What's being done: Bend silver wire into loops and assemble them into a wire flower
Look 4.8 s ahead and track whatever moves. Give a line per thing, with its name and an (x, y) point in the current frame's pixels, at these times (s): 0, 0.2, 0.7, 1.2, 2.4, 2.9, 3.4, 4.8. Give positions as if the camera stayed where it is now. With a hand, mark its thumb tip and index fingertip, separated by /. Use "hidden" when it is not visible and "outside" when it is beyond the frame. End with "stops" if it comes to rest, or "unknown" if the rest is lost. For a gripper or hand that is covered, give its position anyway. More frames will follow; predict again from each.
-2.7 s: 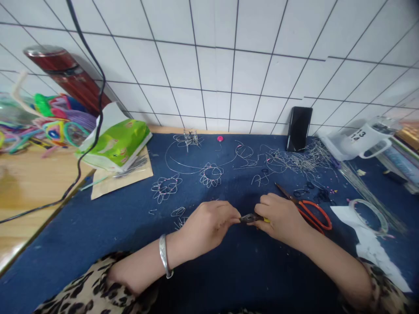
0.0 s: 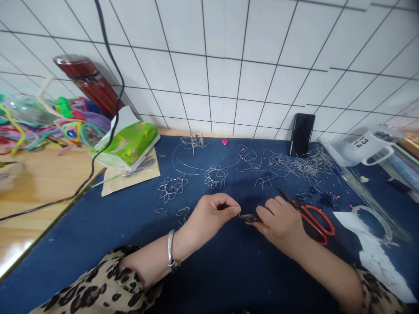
left hand: (240, 208)/(239, 212) (239, 204)/(241, 205) (238, 210)/(243, 215) (238, 214)/(245, 221) (200, 201)/(205, 209) (170, 200)/(173, 207) (157, 209)/(161, 213) (195, 201)/(197, 205)
right hand: (253, 219)/(262, 216) (252, 218)/(262, 215) (250, 222)/(262, 223) (248, 227)/(259, 225) (251, 217)/(258, 214) stops

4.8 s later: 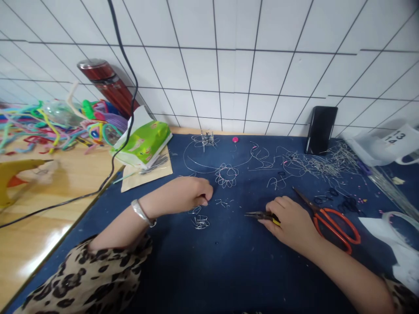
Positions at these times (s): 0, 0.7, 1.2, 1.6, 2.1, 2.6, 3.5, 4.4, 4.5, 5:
yellow-handled needle-nose pliers: (264, 215) (264, 215) (264, 217) (264, 225) (264, 224) (264, 226) (264, 221) stops
short silver wire piece: hidden hidden (217, 219) (236, 219) (240, 221) (241, 223) (246, 218) (248, 217) (248, 218) (239, 218)
left hand: (206, 200)/(208, 204) (207, 214)/(206, 220) (216, 213)/(221, 222) (236, 215)/(236, 217) (238, 219)/(240, 218) (243, 217)/(243, 220) (246, 214)/(245, 209) (243, 217)/(252, 217) (243, 218)/(252, 217) (241, 206)/(240, 210)
right hand: (264, 219)/(271, 217) (264, 219)/(271, 216) (265, 219)/(270, 216) (266, 224)/(269, 213) (266, 225)/(270, 213) (266, 227)/(271, 218) (261, 226)/(272, 225) (262, 224)/(273, 223) stops

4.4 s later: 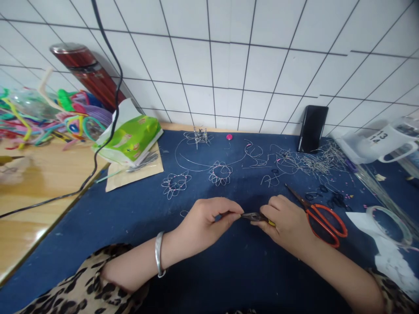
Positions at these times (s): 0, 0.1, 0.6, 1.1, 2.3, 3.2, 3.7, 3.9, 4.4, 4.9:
short silver wire piece: (242, 215) (242, 215) (233, 215) (236, 216) (238, 217) (246, 217) (247, 214) (246, 214) (238, 214) (237, 215)
left hand: (237, 214)/(246, 214) (237, 216)/(246, 215) (235, 204)/(234, 208) (238, 208)/(237, 214) (239, 210)/(240, 215) (240, 218)/(249, 213) (239, 222)/(251, 213) (237, 222)/(249, 214) (235, 204)/(239, 202) (236, 210)/(239, 212)
right hand: (255, 221)/(266, 219) (255, 220)/(267, 220) (257, 219)/(264, 213) (260, 219)/(264, 209) (258, 222)/(266, 219) (253, 221)/(266, 221) (253, 221)/(262, 221) (253, 223)/(262, 223) (255, 219)/(265, 218) (255, 220)/(263, 217)

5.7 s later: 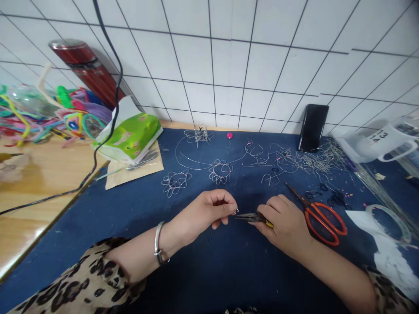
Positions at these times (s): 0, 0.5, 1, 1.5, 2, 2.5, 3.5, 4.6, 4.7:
yellow-handled needle-nose pliers: (255, 217) (256, 217) (255, 217) (254, 223) (253, 224) (254, 226) (253, 218) (257, 217) (257, 218)
short silver wire piece: (236, 212) (237, 212) (238, 213) (238, 221) (239, 223) (241, 225) hidden hidden hidden
left hand: (237, 207)/(236, 210) (238, 208)/(236, 212) (239, 210)/(237, 213) (238, 214)/(238, 220) (237, 217)/(237, 224) (238, 219)/(243, 226) (198, 204)/(198, 206) (232, 213)/(235, 215) (232, 214)/(234, 217)
right hand: (253, 220)/(260, 215) (254, 220)/(261, 216) (253, 219)/(261, 216) (255, 223)/(261, 219) (255, 224)/(263, 224) (252, 231)/(263, 230) (253, 221)/(261, 218) (257, 219)/(261, 210) (258, 220)/(261, 210)

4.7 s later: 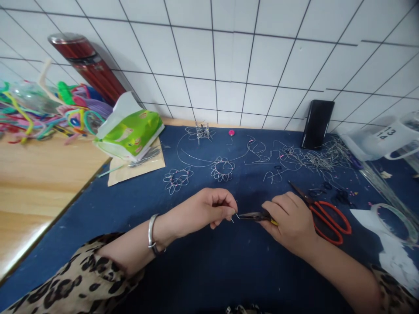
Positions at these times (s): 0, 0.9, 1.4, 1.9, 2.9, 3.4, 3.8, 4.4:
right hand: (260, 218)/(264, 209) (262, 220)/(264, 209) (263, 219)/(265, 209) (263, 217)/(267, 209) (255, 225)/(265, 221) (258, 218)/(266, 213) (263, 218)/(264, 210) (265, 216)/(263, 210)

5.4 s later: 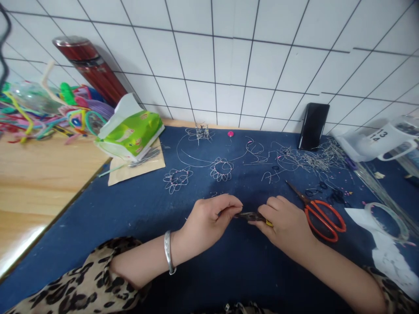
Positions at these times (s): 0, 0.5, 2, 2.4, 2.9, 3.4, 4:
short silver wire piece: hidden hidden hidden (226, 204) (233, 215) stops
left hand: (236, 208)/(243, 210) (239, 214)/(246, 211) (205, 214)/(207, 222) (224, 203)/(228, 204) (237, 207)/(234, 209) stops
right hand: (254, 220)/(267, 221) (253, 218)/(266, 219) (252, 220)/(257, 216) (254, 218)/(258, 212) (260, 216)/(263, 205) stops

